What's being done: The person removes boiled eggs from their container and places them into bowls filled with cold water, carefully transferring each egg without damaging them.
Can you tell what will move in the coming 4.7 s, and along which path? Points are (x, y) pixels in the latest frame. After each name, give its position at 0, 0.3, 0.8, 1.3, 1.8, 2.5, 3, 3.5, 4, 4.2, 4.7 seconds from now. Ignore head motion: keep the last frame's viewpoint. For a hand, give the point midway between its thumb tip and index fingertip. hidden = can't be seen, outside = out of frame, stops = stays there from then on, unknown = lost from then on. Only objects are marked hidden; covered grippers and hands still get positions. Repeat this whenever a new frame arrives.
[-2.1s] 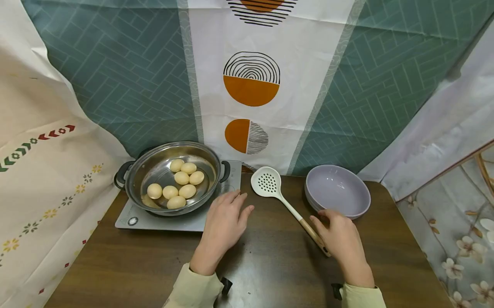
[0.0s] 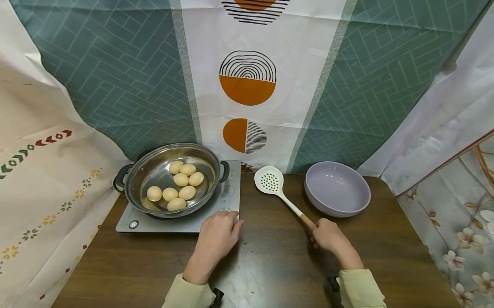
white slotted spoon with wooden handle: (283, 197) (283, 196) (293, 183) (301, 166) (302, 153) (303, 147) (298, 145) (290, 142) (276, 138) (268, 136) (247, 138)
left hand: (237, 220) (237, 219) (230, 207) (189, 171) (144, 149) (121, 168) (121, 178) stops
right hand: (309, 231) (313, 230) (326, 224) (338, 210) (343, 200) (344, 191) (342, 188) (335, 181) (323, 170) (315, 166) (298, 159)

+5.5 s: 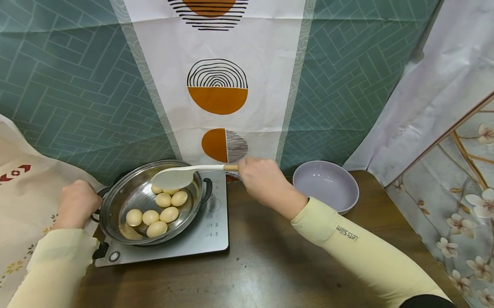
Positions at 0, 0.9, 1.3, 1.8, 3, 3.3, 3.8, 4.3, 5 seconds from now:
white slotted spoon with wooden handle: (193, 172) (194, 180) (194, 187) (190, 198) (191, 194) (188, 173) (184, 172) (180, 185) (174, 194)
pale boiled egg: (163, 199) (163, 199) (158, 202) hidden hidden (158, 198) (161, 198) (152, 207) (150, 215)
pale boiled egg: (179, 198) (180, 201) (184, 210) (181, 220) stops
pale boiled egg: (169, 215) (169, 215) (170, 222) (165, 229) (164, 225) (167, 212) stops
pale boiled egg: (151, 217) (151, 217) (149, 217) (149, 216) (150, 214) (150, 214) (150, 214) (141, 221) (139, 227)
right hand: (243, 170) (237, 173) (236, 181) (232, 189) (234, 185) (228, 176) (224, 175) (220, 192) (214, 201)

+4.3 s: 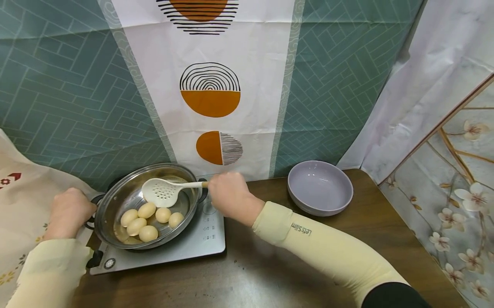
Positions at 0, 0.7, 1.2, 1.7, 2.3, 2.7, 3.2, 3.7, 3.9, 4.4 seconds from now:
white slotted spoon with wooden handle: (175, 188) (169, 198) (169, 203) (170, 204) (174, 195) (178, 188) (184, 184) (187, 181) (187, 179) (211, 169)
pale boiled egg: (147, 210) (145, 219) (147, 222) (147, 219) (151, 207) (157, 197) (164, 193) (167, 190) (167, 187) (189, 174)
pale boiled egg: (176, 220) (176, 220) (181, 216) (182, 211) stops
pale boiled egg: (163, 215) (162, 219) (167, 225) stops
pale boiled egg: (137, 226) (135, 232) (131, 236) (134, 230) stops
right hand: (215, 194) (210, 203) (211, 201) (214, 199) (221, 193) (225, 186) (231, 185) (235, 184) (238, 184) (260, 178)

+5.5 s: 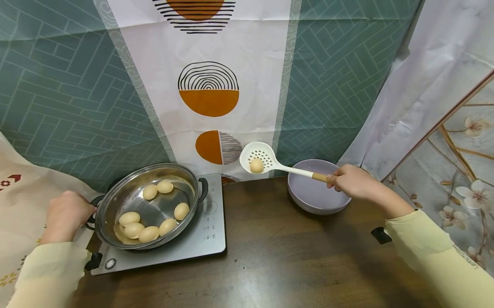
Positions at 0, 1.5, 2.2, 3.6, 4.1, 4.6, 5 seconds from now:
white slotted spoon with wooden handle: (279, 166) (335, 182) (333, 187) (336, 178) (336, 175) stops
pale boiled egg: (256, 165) (311, 179) (307, 188) (302, 190) stops
right hand: (327, 182) (382, 203) (380, 207) (390, 201) (391, 199) stops

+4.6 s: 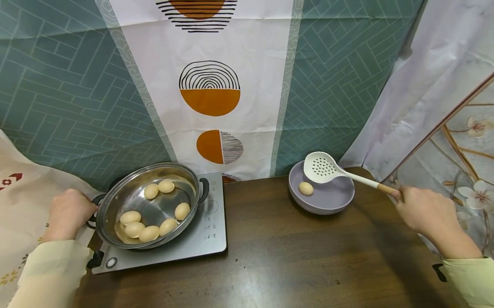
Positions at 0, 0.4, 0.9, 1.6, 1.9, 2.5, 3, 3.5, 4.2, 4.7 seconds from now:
white slotted spoon with wooden handle: (340, 174) (340, 173) (321, 169) (247, 164) (221, 162) (190, 171) (187, 183) (188, 194) (184, 207) (182, 205)
pale boiled egg: (182, 210) (182, 210) (182, 210) (182, 210) (182, 210) (182, 210) (182, 210) (181, 216) (169, 226) (164, 227)
pale boiled egg: (168, 227) (168, 227) (168, 227) (168, 227) (168, 227) (168, 227) (168, 227) (166, 228) (153, 236) (149, 235)
pale boiled egg: (149, 234) (149, 234) (149, 234) (149, 234) (149, 234) (149, 234) (149, 234) (148, 234) (140, 235) (139, 235)
right hand: (395, 199) (394, 198) (373, 189) (299, 172) (276, 169) (239, 170) (230, 174) (231, 183) (229, 192) (228, 191)

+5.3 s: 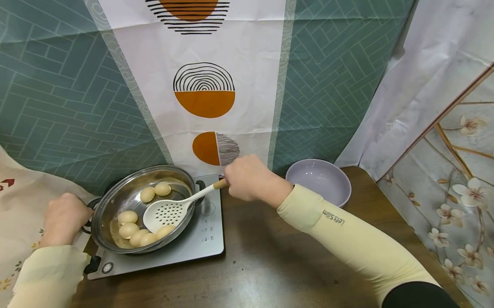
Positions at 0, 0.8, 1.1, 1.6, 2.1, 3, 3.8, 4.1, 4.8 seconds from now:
white slotted spoon with wooden handle: (181, 207) (180, 207) (177, 210) (180, 209) (179, 209) (188, 189) (212, 172) (224, 169) (254, 167)
pale boiled egg: (165, 231) (162, 231) (160, 232) (159, 234) (154, 233) (158, 203) (184, 182) (197, 181) (273, 263)
right hand: (229, 184) (231, 182) (229, 181) (228, 184) (229, 187) (240, 180) (262, 173) (274, 172) (301, 174)

